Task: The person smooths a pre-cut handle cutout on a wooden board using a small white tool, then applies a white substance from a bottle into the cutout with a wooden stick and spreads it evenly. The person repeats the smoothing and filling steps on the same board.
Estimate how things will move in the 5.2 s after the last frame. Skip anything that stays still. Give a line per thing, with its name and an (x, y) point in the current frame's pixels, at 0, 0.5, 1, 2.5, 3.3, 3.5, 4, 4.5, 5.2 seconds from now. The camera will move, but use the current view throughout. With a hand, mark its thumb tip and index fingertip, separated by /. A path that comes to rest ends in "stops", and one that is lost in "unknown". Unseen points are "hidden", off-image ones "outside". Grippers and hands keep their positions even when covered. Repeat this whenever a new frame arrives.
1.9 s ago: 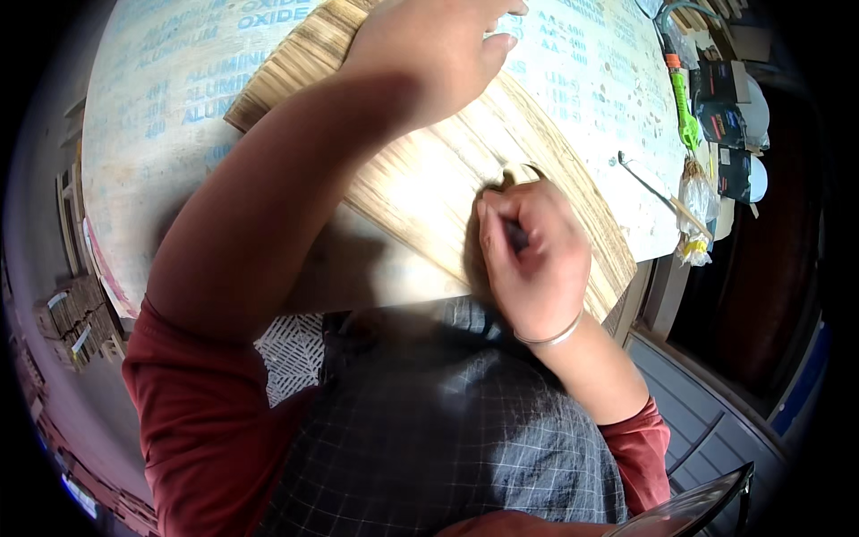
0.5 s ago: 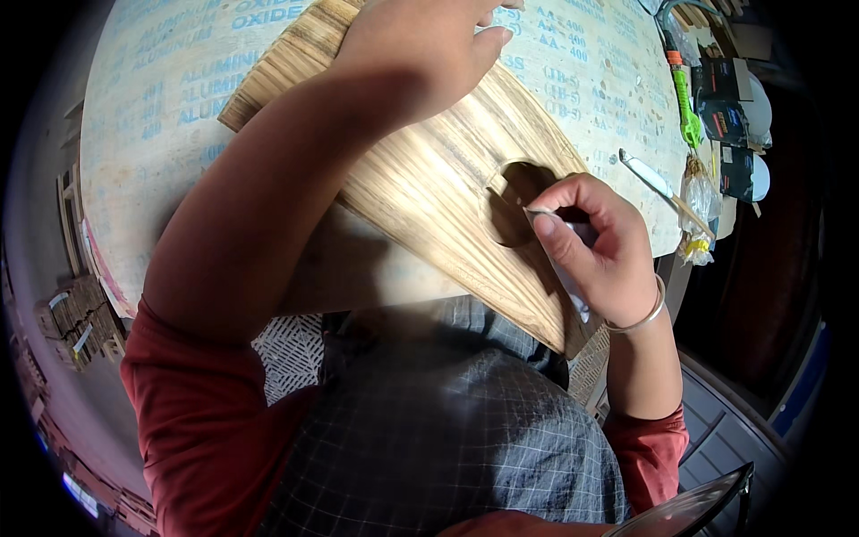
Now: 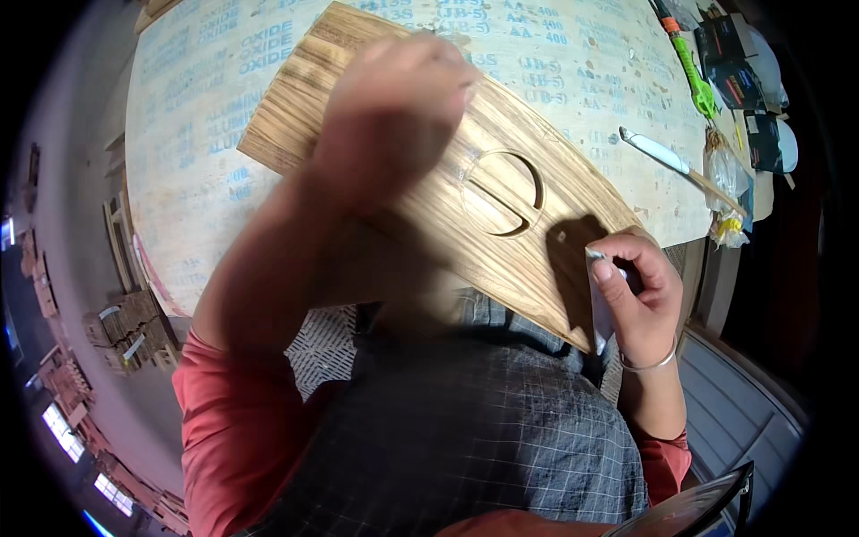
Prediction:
wooden board with round handle cutout: (450, 181) (479, 172) (527, 212) (575, 231) (575, 231) (534, 209) (488, 238) (474, 253) (481, 255)
small worn piece of sandpaper: (600, 298) (588, 348) (605, 353) (574, 339) (517, 346) (446, 273) (426, 282) (420, 256) (440, 232)
left hand: (460, 100)/(467, 79) (441, 262)/(460, 216) (517, 287)/(533, 243) (566, 314)/(570, 292) (530, 296)/(528, 289) (466, 236)/(448, 227) (440, 246)/(421, 256) (436, 241)/(422, 255) (444, 230)/(431, 235)
right hand: (591, 266)/(592, 255) (567, 349)/(574, 335) (585, 348)/(599, 340) (597, 319)/(595, 307) (567, 306)/(570, 287) (656, 198)/(666, 185) (631, 263)/(629, 240) (603, 305)/(600, 283) (606, 305)/(601, 282)

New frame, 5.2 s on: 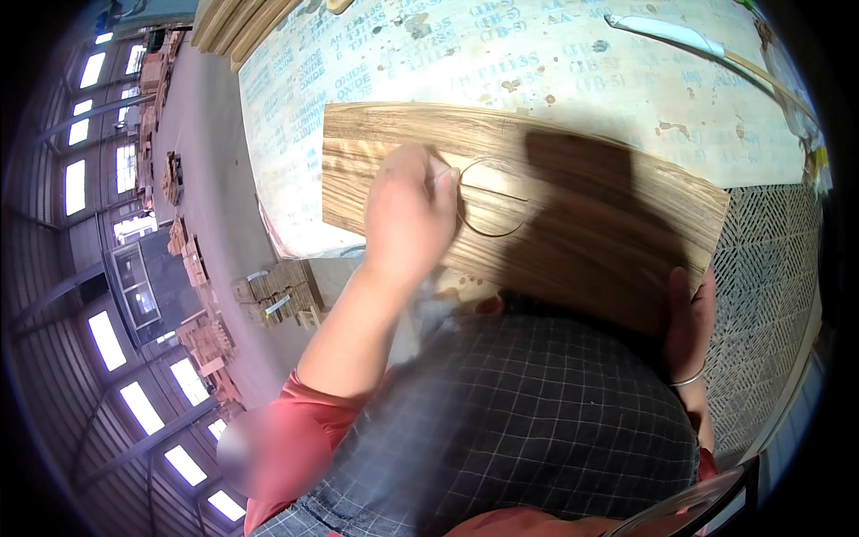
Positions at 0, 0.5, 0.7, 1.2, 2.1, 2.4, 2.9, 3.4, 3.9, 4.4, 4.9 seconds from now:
wooden board with round handle cutout: (513, 204) (512, 207) (512, 208) (512, 208) (511, 211) (512, 212) (515, 210) (514, 208) (518, 205) (518, 180) (516, 185)
small worn piece of sandpaper: (443, 177) (453, 172) (458, 170) (469, 164) (459, 165) (467, 158) (512, 174) hidden hidden hidden hidden
left hand: (446, 176)/(433, 181) (441, 181)/(428, 187) (453, 173)/(437, 175) (469, 163)/(452, 161) (461, 163)/(445, 162) (467, 157)/(457, 151) (508, 167)/(501, 162) (505, 189)/(516, 184) (474, 157)/(468, 154) (482, 228)/(486, 173) (472, 184)/(466, 166)
right hand: (677, 273)/(676, 244) (674, 271)/(673, 241) (672, 272)/(674, 243) (673, 271)/(672, 242) (669, 272)/(673, 244) (669, 273)/(675, 243) (668, 269)/(674, 239) (669, 267)/(672, 240) (669, 267)/(680, 237) (682, 249)/(681, 220) (680, 256)/(678, 224)

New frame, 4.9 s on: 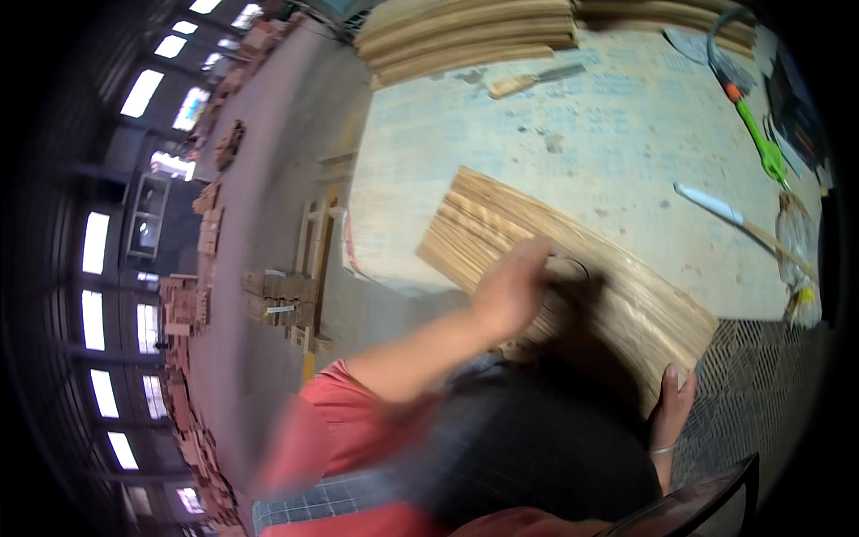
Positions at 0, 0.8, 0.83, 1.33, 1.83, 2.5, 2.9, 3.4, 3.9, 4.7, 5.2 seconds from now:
wooden board with round handle cutout: (570, 285) (563, 298) stops
small worn piece of sandpaper: hidden (558, 296) (565, 300) (541, 278) (557, 287) (558, 291) (572, 300) (556, 303) (540, 306) (523, 298) (532, 325)
left hand: (547, 270)/(549, 256) (551, 303)/(576, 284) (552, 304)/(577, 285) (537, 285)/(552, 274) (551, 285)/(557, 291) (555, 292)/(555, 286) (568, 298)/(568, 294) (521, 292)/(516, 294) (539, 308)/(534, 306) (521, 301)/(535, 290) (522, 336)/(543, 311)

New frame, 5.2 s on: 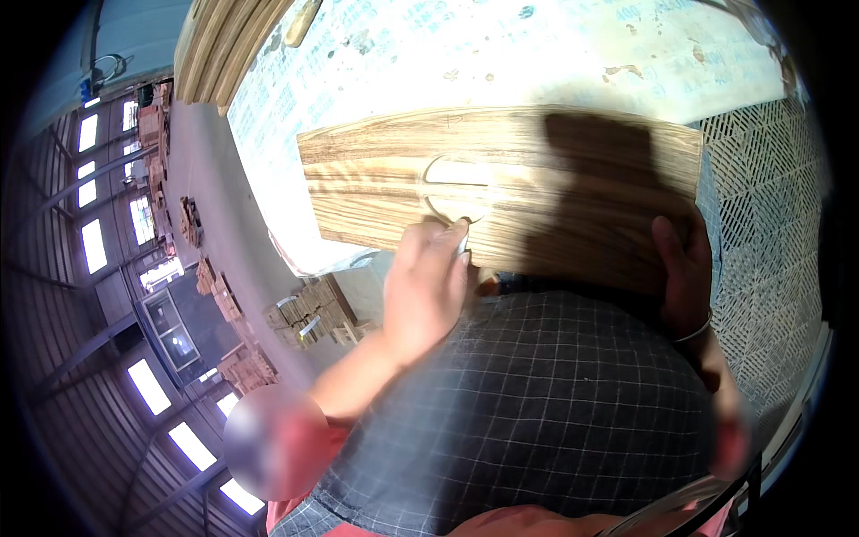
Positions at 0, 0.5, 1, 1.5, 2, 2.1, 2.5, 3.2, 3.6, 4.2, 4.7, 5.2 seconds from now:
wooden board with round handle cutout: (486, 191) (487, 189) (487, 188) (489, 188) (487, 189) (488, 190) (492, 186) (500, 179) (511, 157) hidden hidden hidden
small worn piece of sandpaper: (462, 244) hidden hidden hidden hidden hidden hidden hidden (354, 256) hidden hidden hidden
left hand: (461, 260)/(464, 223) (458, 255)/(474, 223) (424, 255)/(448, 220) (417, 238)/(427, 205) (404, 227)/(427, 199) (404, 227)/(426, 199) (421, 243)/(443, 218) (453, 258)/(461, 229) (367, 243)/(348, 214) (405, 142)/(396, 121) (411, 151)/(404, 128) (409, 154)/(407, 133)
right hand: (657, 220)/(660, 192) (661, 219)/(662, 190) (661, 217)/(665, 189) (663, 217)/(663, 189) (663, 220)/(663, 191) (662, 220)/(663, 190) (667, 219)/(661, 188) (659, 229)/(646, 192) (676, 243)/(665, 186) unknown

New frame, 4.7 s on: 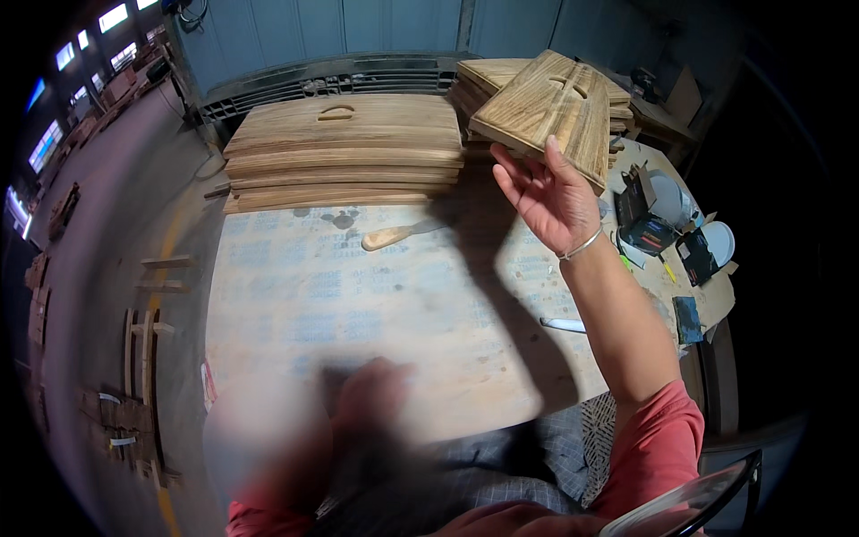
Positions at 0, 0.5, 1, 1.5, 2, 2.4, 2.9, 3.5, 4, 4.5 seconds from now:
wooden board with round handle cutout: (553, 107) (540, 94) (538, 75) (538, 75) (538, 75) (538, 75) (538, 75) (538, 75) (538, 75) hidden
small worn piece of sandpaper: hidden hidden hidden (404, 371) (403, 373) (400, 373) (398, 375) (398, 377) (400, 405) (402, 433)
wooden board with round handle cutout: (342, 119) (342, 119) (342, 119) (339, 128) (329, 129) (326, 128) (325, 120) (323, 139) (375, 304) (475, 402)
left hand: (402, 387)/(407, 370) (406, 390)/(412, 376) (411, 390)/(417, 376) (410, 392)/(417, 379) (411, 389)/(418, 376) (411, 388)/(419, 374) (410, 388)/(418, 372) (412, 384)/(420, 373) (416, 442)/(428, 431) (386, 415)/(392, 396)
right hand: (551, 138)/(526, 138) (556, 135)/(528, 149) (472, 135)/(482, 135) (413, 194)/(445, 158) (416, 186)/(414, 157) (451, 155)/(443, 180) (432, 144)/(429, 150) (396, 161)/(391, 169) (519, 343)/(501, 318) (583, 398)/(578, 391)

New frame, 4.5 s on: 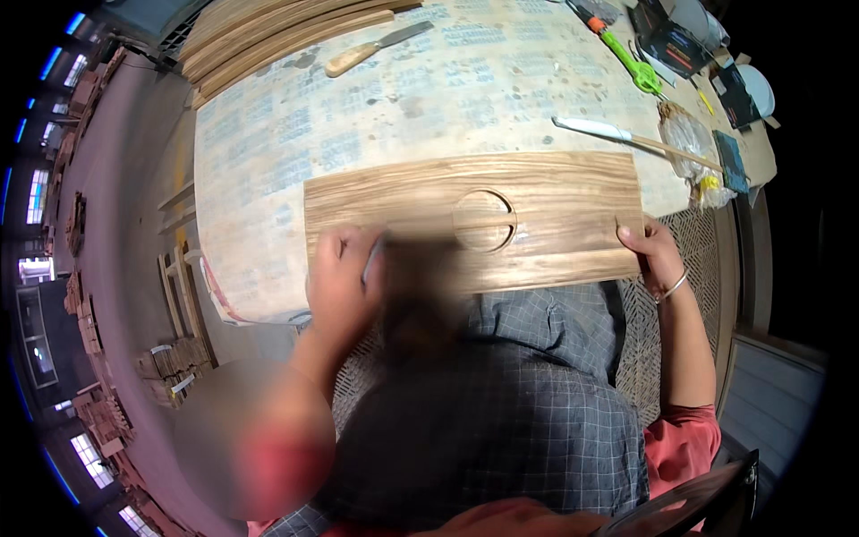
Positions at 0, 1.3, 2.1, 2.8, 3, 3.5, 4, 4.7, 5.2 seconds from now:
small worn piece of sandpaper: (373, 262) (376, 134) stops
white sandpaper disc: (593, 129) (576, 83) (635, 60) (506, 163) (506, 160) (513, 183) (511, 183) (519, 196) (511, 171)
thin wooden stick: (667, 149) hidden (548, 126) (494, 87) (492, 85) (503, 98) (499, 86) (497, 85) (447, 57)
left hand: (376, 251)/(378, 225) (455, 119)/(465, 101) (502, 175)/(508, 184) (500, 166)/(487, 166) (504, 153)/(507, 162) (504, 186)/(510, 173) (503, 174)/(502, 166) (499, 185)/(496, 171) (470, 144)/(473, 150)
right hand: (620, 228)/(614, 221) (593, 103)/(579, 118) (638, 59)/(626, 59) (514, 161)/(525, 154) (525, 160)/(538, 156) (522, 159)/(518, 145) (532, 172)/(525, 147) (530, 164)/(526, 140) (541, 149)/(539, 133)

